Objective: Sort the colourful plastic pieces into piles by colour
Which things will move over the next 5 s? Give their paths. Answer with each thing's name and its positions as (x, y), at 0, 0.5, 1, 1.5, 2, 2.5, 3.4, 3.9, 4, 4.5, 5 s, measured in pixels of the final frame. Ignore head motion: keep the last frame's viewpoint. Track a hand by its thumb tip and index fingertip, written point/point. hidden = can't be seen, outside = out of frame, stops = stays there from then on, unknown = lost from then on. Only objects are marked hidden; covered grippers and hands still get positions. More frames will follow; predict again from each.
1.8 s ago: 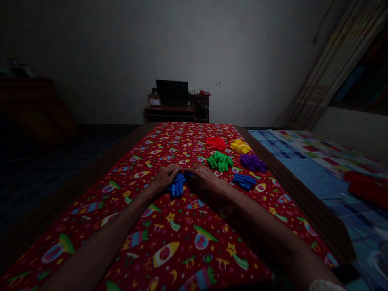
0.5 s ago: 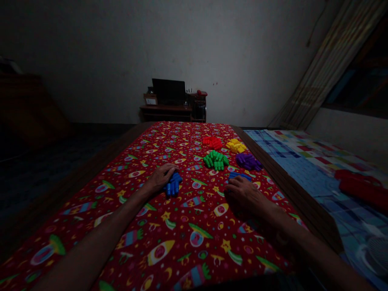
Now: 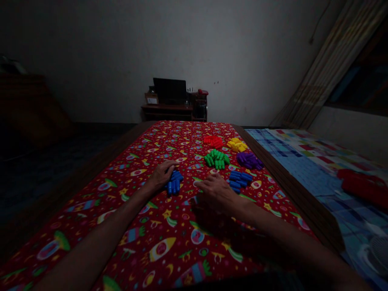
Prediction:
blue plastic piece: (173, 187) (181, 185) (233, 177) hidden hidden hidden hidden hidden hidden hidden hidden
blue plastic piece: (177, 176) (177, 176) (177, 176) (177, 176) (185, 178) (243, 185) hidden hidden hidden hidden hidden
blue plastic piece: hidden hidden hidden hidden (172, 173) (172, 173) (194, 183) (239, 169) (241, 172) hidden hidden
blue plastic piece: hidden hidden hidden (165, 184) (165, 184) (165, 184) (165, 184) (168, 181) (169, 181) (204, 189) (224, 178)
left hand: (174, 167)/(179, 166) (176, 169)/(180, 170) (177, 171)/(181, 172) (171, 167)/(178, 164) (170, 170)/(178, 167) (172, 169)/(178, 170) (197, 186)/(197, 168) unknown
right hand: (199, 194)/(195, 190) (186, 188)/(183, 185) (237, 173)/(241, 182) (208, 177)/(210, 182) (185, 185)/(180, 174) (250, 194)/(245, 184) (205, 195)/(194, 182) (243, 171)/(239, 169) (245, 173)/(243, 172) (216, 191)/(210, 180) (225, 180)/(227, 182)

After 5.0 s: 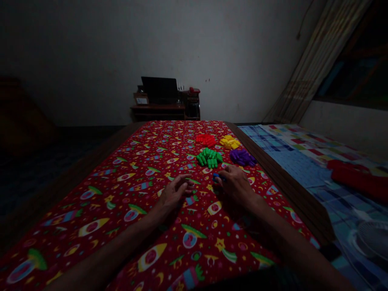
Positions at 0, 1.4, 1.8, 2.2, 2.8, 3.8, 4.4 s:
pile of red plastic pieces: (206, 141) (206, 141) (206, 141) (206, 141) (206, 141) (206, 141) (185, 151)
pile of yellow plastic pieces: (230, 142) (230, 142) (230, 142) (230, 142) (230, 142) (219, 138) (195, 154)
pile of purple plastic pieces: (242, 158) (242, 158) (242, 158) (242, 158) (242, 158) (242, 158) (219, 157)
left hand: (190, 183)/(192, 178) (129, 171)/(133, 162) (130, 170)/(133, 162) (130, 170)/(133, 163) (130, 171)/(134, 164) (136, 168)/(140, 167) (135, 172)/(141, 171)
right hand: (217, 179)/(220, 181) (270, 157)/(264, 163) (270, 156)/(264, 163) (269, 156)/(264, 163) (268, 157)/(263, 164) (220, 127)/(216, 132) (191, 124)/(188, 132)

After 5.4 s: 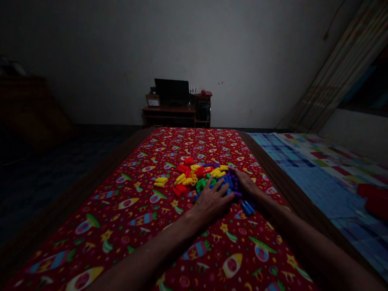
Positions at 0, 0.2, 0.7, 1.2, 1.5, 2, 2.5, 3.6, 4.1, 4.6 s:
pile of blue plastic pieces: (227, 186) (211, 192) hidden hidden hidden hidden hidden hidden hidden hidden
pile of green plastic pieces: (205, 184) (194, 183) hidden hidden hidden hidden hidden hidden hidden hidden
pile of purple plastic pieces: (233, 182) (218, 208) hidden hidden hidden hidden hidden hidden hidden hidden
heap of mixed-colour plastic pieces: hidden hidden (191, 188) (181, 176) (178, 182) (161, 188) (160, 192) (151, 192) (153, 202) (149, 192)
left hand: (229, 204)/(234, 196) (209, 201)/(213, 189) (176, 219)/(183, 201) (183, 195)/(188, 183) (156, 194)/(157, 178) (164, 215)/(158, 184) (147, 186)/(137, 170) (202, 162)/(204, 153) (181, 173)/(181, 175) (183, 230)/(192, 215)
right hand: (235, 170)/(226, 169) (208, 167)/(199, 166) (233, 205)/(230, 186) (183, 189)/(182, 169) (213, 157)/(212, 154) (164, 164)/(162, 170) (187, 222)/(183, 191) (229, 169)/(229, 164) stops

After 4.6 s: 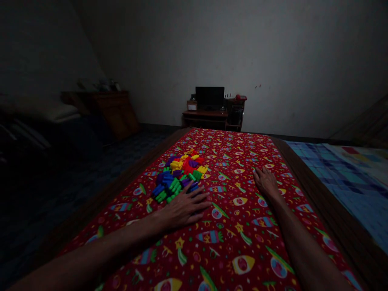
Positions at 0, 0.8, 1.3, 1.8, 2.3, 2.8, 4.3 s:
heap of mixed-colour plastic pieces: (180, 176) (184, 174) (192, 171) stops
left hand: (202, 215)/(211, 205) (176, 201)/(174, 176) (195, 159)/(195, 151) unknown
right hand: (255, 174)/(256, 169) (255, 174)/(256, 169) (255, 174)/(256, 169) (255, 174)/(256, 169) (255, 174)/(257, 169) (255, 174)/(256, 170) (284, 194)/(283, 190)

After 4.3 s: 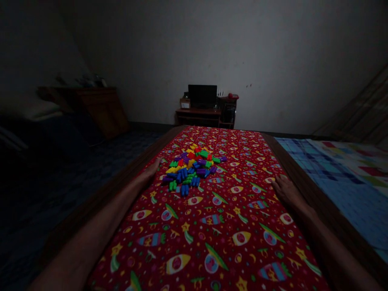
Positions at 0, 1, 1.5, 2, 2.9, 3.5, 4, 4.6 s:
heap of mixed-colour plastic pieces: (191, 167) (205, 168) (210, 173) (214, 178) (221, 177) (225, 177) stops
left hand: (163, 162)/(166, 159) (205, 164)/(210, 163) unknown
right hand: (274, 182)/(272, 179) (268, 185)/(264, 179) stops

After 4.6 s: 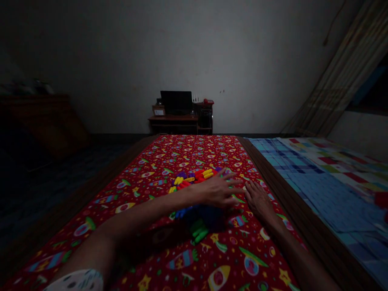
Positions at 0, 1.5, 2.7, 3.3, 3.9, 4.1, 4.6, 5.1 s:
heap of mixed-colour plastic pieces: (199, 198) (198, 185) (194, 185) stops
red plastic piece: hidden hidden (221, 172) (235, 172) stops
purple plastic piece: hidden hidden (227, 173) (240, 167) (243, 165) (243, 165) (243, 165) hidden
left hand: (233, 203)/(241, 196) (198, 210)/(205, 194) (160, 176)/(161, 169) (163, 181)/(167, 177) (163, 182)/(168, 179) stops
right hand: (246, 193)/(242, 186) (246, 191)/(243, 184) (239, 180)/(236, 175) (240, 167)/(239, 171) (248, 166)/(248, 168) (236, 162)/(234, 164) (224, 171)/(218, 168) (242, 161)/(241, 160)

